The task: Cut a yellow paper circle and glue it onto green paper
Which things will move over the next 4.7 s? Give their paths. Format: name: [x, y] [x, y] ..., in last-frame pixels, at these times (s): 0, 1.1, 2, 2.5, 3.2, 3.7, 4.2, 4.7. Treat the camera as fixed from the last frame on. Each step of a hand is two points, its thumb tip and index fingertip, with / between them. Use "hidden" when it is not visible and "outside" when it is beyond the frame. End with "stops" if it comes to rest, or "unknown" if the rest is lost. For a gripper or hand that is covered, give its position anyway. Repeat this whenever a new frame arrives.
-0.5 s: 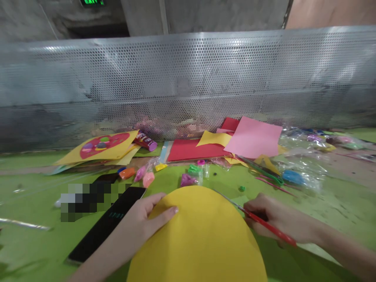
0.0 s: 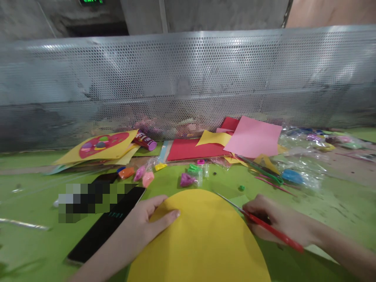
yellow paper circle: [200, 241] [199, 243] [198, 246] [198, 246] [198, 249] [198, 250] [198, 251] [198, 257]
red-handled scissors: [258, 222] [258, 224] [258, 224] [258, 226] [258, 226] [256, 232] [255, 229] [256, 233]
left hand: [181, 211]/[179, 218] [182, 210]/[180, 217] [184, 215]/[182, 220] [183, 216]/[182, 221] [185, 220]/[183, 225] [185, 222]/[182, 227] [184, 223]/[182, 229] [187, 230]/[188, 235]
right hand: [257, 230]/[265, 228] [256, 230]/[266, 231] [254, 230]/[267, 231] [257, 231]/[267, 232] [254, 233]/[266, 233] [257, 238]/[266, 239] [258, 234]/[266, 237] [254, 238]/[266, 238]

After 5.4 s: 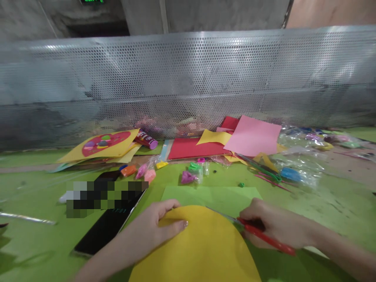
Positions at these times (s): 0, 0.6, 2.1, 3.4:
left hand: [189, 220]/[187, 224] [189, 222]/[183, 232] stops
right hand: [256, 235]/[265, 237] [254, 235]/[263, 236] [251, 239]/[262, 239] [248, 229]/[263, 228]

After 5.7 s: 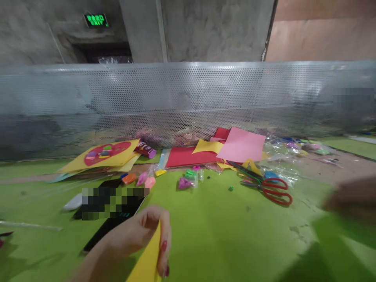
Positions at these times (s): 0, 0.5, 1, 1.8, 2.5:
yellow paper circle: hidden hidden [180, 226] [194, 232] [199, 245]
red-handled scissors: [267, 188] [267, 188] [267, 188] [267, 188] [261, 180]
green paper sheet: hidden [212, 229] [223, 232] stops

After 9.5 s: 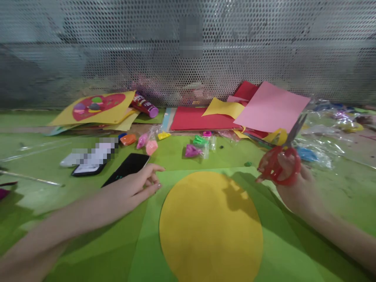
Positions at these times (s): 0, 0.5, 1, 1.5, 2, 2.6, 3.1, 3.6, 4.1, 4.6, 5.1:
yellow paper circle: [210, 226] [210, 227] [210, 227] [207, 225] [207, 236] [209, 242] [208, 243] stops
red-handled scissors: [284, 157] [257, 178] [256, 180] [264, 174] [266, 196] [268, 201] stops
left hand: [161, 184]/[164, 171] [171, 190]/[173, 179] [178, 189]/[179, 178] [176, 189]/[171, 194] [179, 186]/[176, 195] [180, 188]/[179, 196] stops
right hand: [278, 155]/[269, 160] [251, 181]/[248, 179] [251, 185]/[248, 181] [256, 181]/[252, 175] [254, 195]/[261, 201] [255, 202]/[264, 208] [255, 203]/[264, 208] [255, 197]/[262, 207] [255, 197]/[263, 208] [256, 201]/[266, 209] [255, 200]/[267, 211]

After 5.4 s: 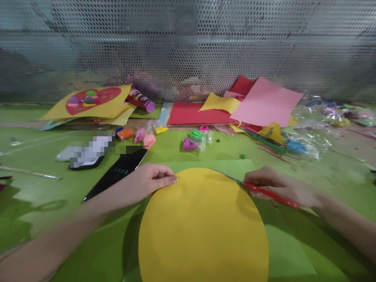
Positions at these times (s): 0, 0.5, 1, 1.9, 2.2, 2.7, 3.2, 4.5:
yellow paper circle: [203, 229] [202, 229] [201, 231] [199, 234] [200, 235] [199, 235] [196, 236] [198, 238]
red-handled scissors: [257, 189] [257, 189] [256, 191] [253, 194] [254, 195] [252, 195] [251, 196] [252, 199]
left hand: [179, 179]/[178, 188] [179, 179]/[178, 187] [178, 179]/[177, 188] [178, 183]/[176, 191] [178, 184]/[176, 192] [180, 182]/[177, 191] [179, 184]/[177, 192] [184, 186]/[180, 195]
right hand: [247, 186]/[257, 196] [248, 186]/[258, 197] [249, 189]/[257, 198] [245, 192]/[259, 200] [245, 193]/[257, 200] [244, 193]/[256, 202] [245, 195]/[254, 203] [242, 197]/[257, 204]

